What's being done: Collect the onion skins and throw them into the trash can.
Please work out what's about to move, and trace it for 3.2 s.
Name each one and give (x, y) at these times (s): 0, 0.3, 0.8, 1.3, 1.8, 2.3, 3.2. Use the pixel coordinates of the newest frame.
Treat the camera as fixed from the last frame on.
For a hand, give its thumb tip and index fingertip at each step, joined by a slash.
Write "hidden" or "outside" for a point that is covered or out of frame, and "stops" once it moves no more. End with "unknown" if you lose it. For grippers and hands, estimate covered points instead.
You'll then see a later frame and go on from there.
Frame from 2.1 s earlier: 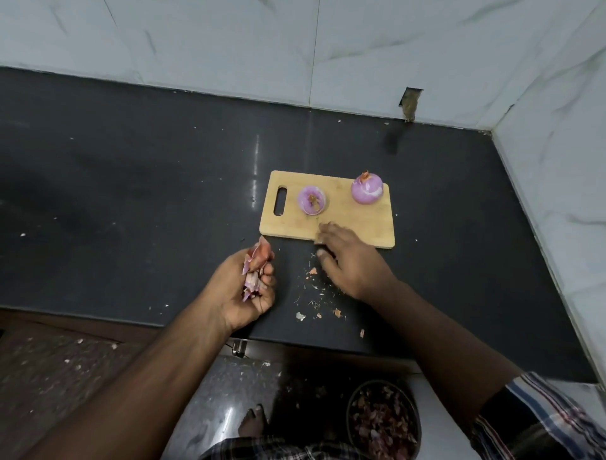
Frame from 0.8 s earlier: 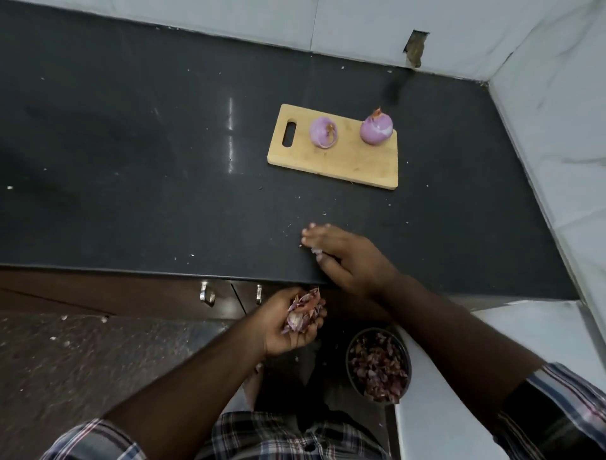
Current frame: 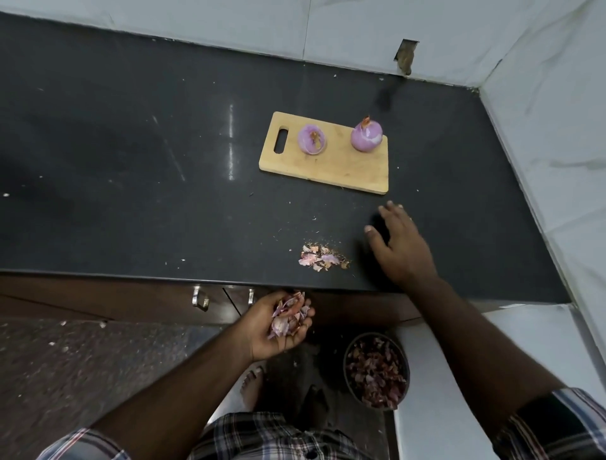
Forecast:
handful of onion skins: (288, 315) (283, 315) (289, 312) (292, 310) (292, 309) (289, 311) (271, 310)
small onion skin scraps: (322, 257) (309, 255) (314, 256) (308, 262) hidden hidden hidden
left hand: (294, 296)/(311, 304) (289, 297)/(305, 302) (288, 293)/(312, 299) (287, 292)/(313, 295) (287, 293)/(313, 296) (288, 296)/(309, 296) (270, 295)/(294, 296)
right hand: (369, 230)/(380, 211) (315, 246)/(315, 217) (314, 231)/(293, 219) (305, 242)/(284, 238) (318, 242)/(297, 240) (281, 259)/(265, 250) (270, 242)/(268, 209)

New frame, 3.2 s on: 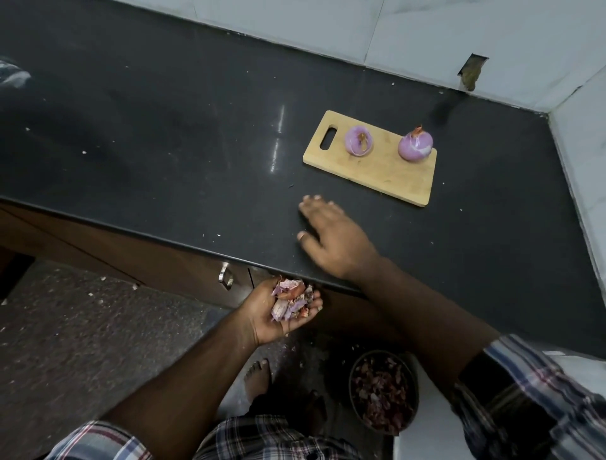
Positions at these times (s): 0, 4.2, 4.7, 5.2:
handful of onion skins: (291, 300) (412, 378) (412, 378) hidden

